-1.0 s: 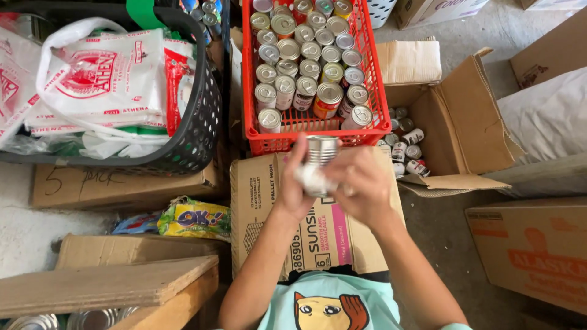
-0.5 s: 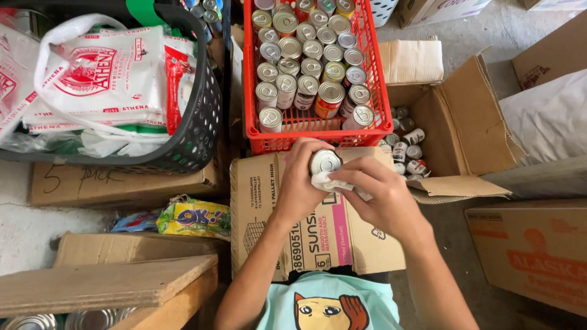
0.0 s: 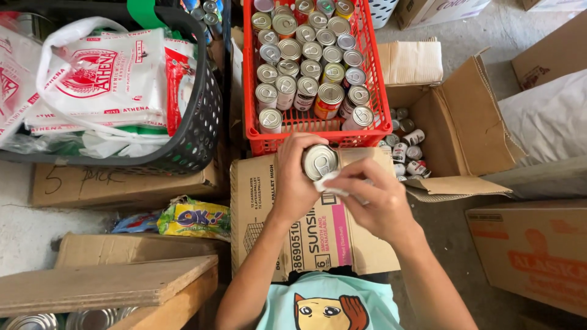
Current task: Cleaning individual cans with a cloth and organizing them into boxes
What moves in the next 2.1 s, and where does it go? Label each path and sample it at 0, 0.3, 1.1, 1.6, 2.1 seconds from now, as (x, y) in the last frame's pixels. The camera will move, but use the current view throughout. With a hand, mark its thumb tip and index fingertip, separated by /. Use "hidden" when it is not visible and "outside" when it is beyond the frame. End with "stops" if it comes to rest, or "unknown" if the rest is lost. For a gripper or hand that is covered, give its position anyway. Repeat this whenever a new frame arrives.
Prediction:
small silver pull-tab can: (319, 162) (333, 172) (332, 167) (328, 164) (328, 162)
white cleaning cloth: (331, 184) (346, 173) (350, 170) (343, 174) (355, 158)
left hand: (335, 170)/(328, 143) (344, 176)/(345, 152) (339, 170)/(341, 145) stops
right hand: (337, 184)/(330, 183) (342, 167)/(337, 164) (346, 163)/(342, 159) (347, 175)/(340, 175) (354, 164)/(350, 162)

